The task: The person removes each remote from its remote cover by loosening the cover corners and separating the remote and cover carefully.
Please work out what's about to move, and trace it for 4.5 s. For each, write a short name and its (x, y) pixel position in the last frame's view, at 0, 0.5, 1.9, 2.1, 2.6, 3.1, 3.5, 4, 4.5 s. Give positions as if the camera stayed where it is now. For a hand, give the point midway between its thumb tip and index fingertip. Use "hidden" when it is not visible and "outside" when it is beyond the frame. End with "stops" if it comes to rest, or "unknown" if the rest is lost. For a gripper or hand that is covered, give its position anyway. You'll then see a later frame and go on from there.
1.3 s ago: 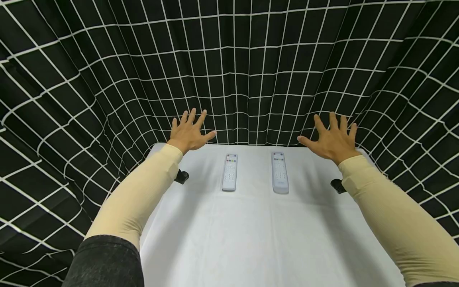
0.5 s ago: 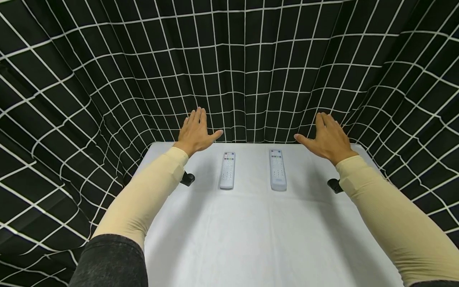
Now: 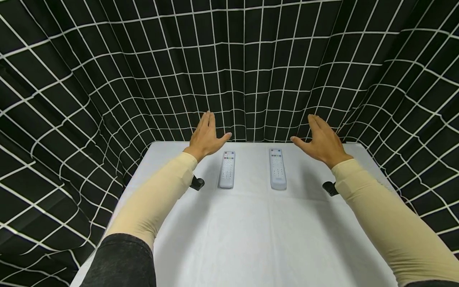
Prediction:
left hand: (225, 123) (238, 133) (260, 159) (262, 161) (265, 168) (270, 176) (276, 182) (277, 184) (276, 174)
right hand: (307, 126) (302, 133) (291, 157) unknown

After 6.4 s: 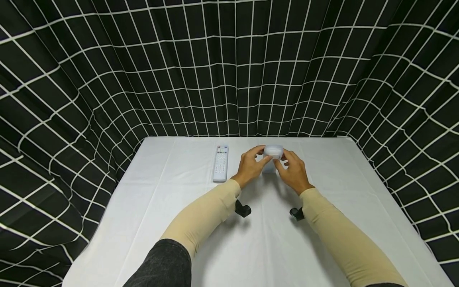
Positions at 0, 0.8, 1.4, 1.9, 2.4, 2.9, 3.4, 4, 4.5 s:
white remote control: (271, 158) (271, 161) (270, 161) (269, 162) (269, 163) (269, 165) (268, 165) (268, 170) (267, 174)
translucent silicone remote cover: (271, 158) (271, 160) (270, 161) (269, 162) (269, 162) (269, 165) (268, 165) (268, 170) (267, 173)
left hand: (274, 152) (274, 151) (270, 158) (269, 158) (268, 158) (268, 162) (267, 164) (266, 172) (267, 177)
right hand: (281, 155) (280, 154) (281, 159) (280, 159) (280, 159) (279, 161) (278, 166) (279, 171) (278, 174)

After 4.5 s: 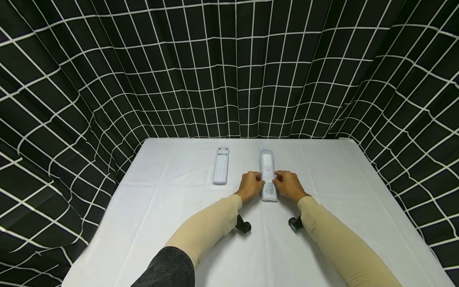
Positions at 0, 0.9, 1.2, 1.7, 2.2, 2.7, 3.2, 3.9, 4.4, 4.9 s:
left hand: (268, 179) (267, 179) (267, 180) (267, 182) (266, 182) (268, 177) (269, 170) (272, 165) (273, 159) (274, 159)
right hand: (279, 176) (279, 180) (279, 180) (280, 183) (279, 182) (279, 174) (280, 172) (282, 161) (283, 156) (285, 152)

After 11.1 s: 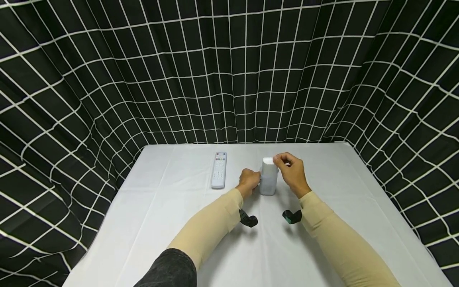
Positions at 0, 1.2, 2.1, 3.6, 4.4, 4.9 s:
left hand: (263, 176) (273, 168) (273, 165) (263, 167) (262, 177) (263, 178)

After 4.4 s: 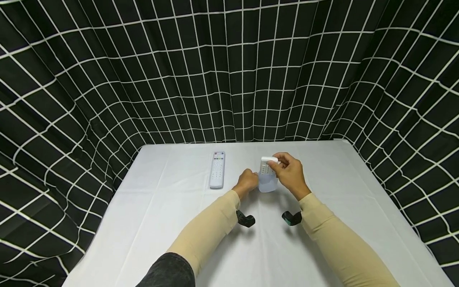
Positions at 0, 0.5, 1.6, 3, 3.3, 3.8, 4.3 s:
left hand: (260, 177) (262, 177) (263, 172) (267, 176) stops

